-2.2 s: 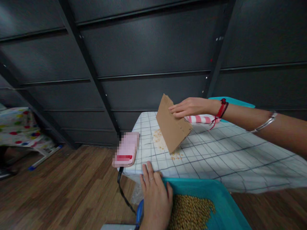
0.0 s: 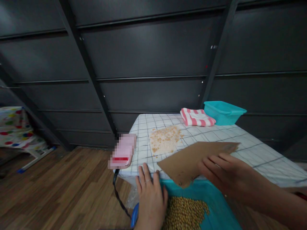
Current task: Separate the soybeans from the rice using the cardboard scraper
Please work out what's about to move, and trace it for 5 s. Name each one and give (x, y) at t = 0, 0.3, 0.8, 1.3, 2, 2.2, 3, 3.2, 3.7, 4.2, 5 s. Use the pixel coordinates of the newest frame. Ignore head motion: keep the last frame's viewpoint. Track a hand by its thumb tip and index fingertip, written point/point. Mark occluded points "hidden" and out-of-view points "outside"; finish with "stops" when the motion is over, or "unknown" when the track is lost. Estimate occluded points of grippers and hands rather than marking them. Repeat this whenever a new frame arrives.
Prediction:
brown cardboard scraper: (194, 162) (181, 147) (176, 135) (170, 136) (169, 134) (177, 136) (183, 141) (189, 143) (186, 150) (182, 148) (189, 148)
right hand: (211, 169)/(202, 171) (193, 152)/(188, 154) (194, 132)/(189, 135) (176, 138)/(173, 140) (176, 134)/(172, 135) (188, 136)/(182, 137) (197, 142)/(189, 143) (211, 144)/(200, 143) (204, 152)/(194, 152) (198, 149)/(189, 148) (208, 150)/(197, 150)

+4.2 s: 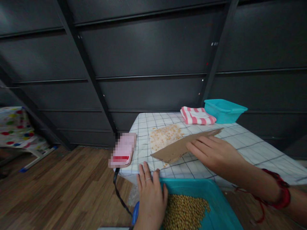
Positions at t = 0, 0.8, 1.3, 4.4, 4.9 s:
brown cardboard scraper: (182, 146) (189, 146) (200, 158) hidden (220, 172)
right hand: (198, 147)/(189, 146) (208, 149)/(197, 148) (227, 162)/(209, 161) unknown

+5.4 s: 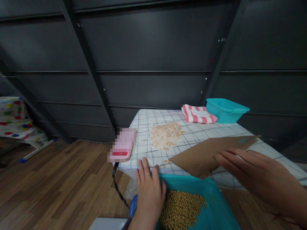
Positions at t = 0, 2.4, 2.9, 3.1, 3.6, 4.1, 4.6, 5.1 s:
brown cardboard scraper: (210, 155) (212, 166) (222, 162) (215, 150) (221, 171) (193, 151) (203, 161) (186, 140)
right hand: (240, 160)/(217, 158) (237, 171)/(218, 172) (256, 172)/(228, 168) (238, 150)/(218, 147) (259, 182)/(227, 178) (200, 159)/(191, 156) (220, 174)/(199, 171) (195, 142)/(187, 141)

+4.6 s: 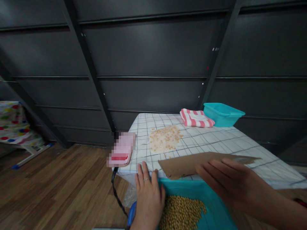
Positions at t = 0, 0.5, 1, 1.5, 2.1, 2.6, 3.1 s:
brown cardboard scraper: (201, 164) (184, 143) (195, 136) (197, 146) (202, 150) (199, 147) (205, 150)
right hand: (217, 176)/(198, 173) (193, 145)/(186, 144) (210, 134)/(199, 134) (212, 144)/(202, 144) (221, 151)/(209, 152) (214, 147)/(203, 146) (225, 151)/(211, 151)

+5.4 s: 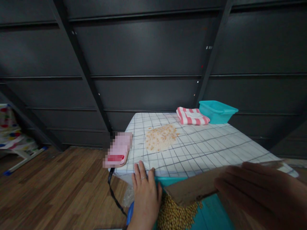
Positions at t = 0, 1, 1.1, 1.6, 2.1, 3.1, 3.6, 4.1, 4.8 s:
brown cardboard scraper: (212, 183) (192, 152) (188, 146) (186, 122) (181, 126) (198, 133) (204, 135) (209, 129) (221, 140)
right hand: (240, 203)/(211, 193) (202, 159)/(193, 159) (195, 151)/(187, 151) (201, 119)/(192, 120) (191, 122)/(184, 125) (221, 130)/(204, 130) (220, 133)/(208, 134) (218, 128)/(209, 127) (238, 139)/(223, 139)

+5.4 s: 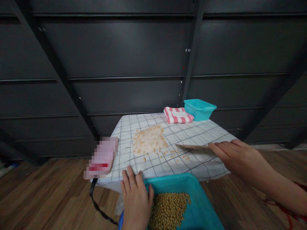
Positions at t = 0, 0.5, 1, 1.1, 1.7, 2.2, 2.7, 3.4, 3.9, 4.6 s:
brown cardboard scraper: (206, 150) (198, 150) (217, 156) (214, 158) (209, 156) (195, 157) (188, 155) (188, 152) (193, 152) (186, 157)
left hand: (145, 183)/(140, 174) (144, 185)/(139, 175) (144, 186)/(139, 177) (144, 187)/(139, 177) (144, 186)/(139, 177) (143, 187)/(138, 176) stops
right hand: (225, 150)/(210, 149) (213, 148)/(202, 149) (245, 154)/(226, 155) (240, 157)/(220, 157) (232, 154)/(215, 154) (213, 154)/(198, 154) (200, 153)/(190, 152) (201, 151)/(191, 150) (207, 154)/(196, 154) (196, 161)/(193, 163)

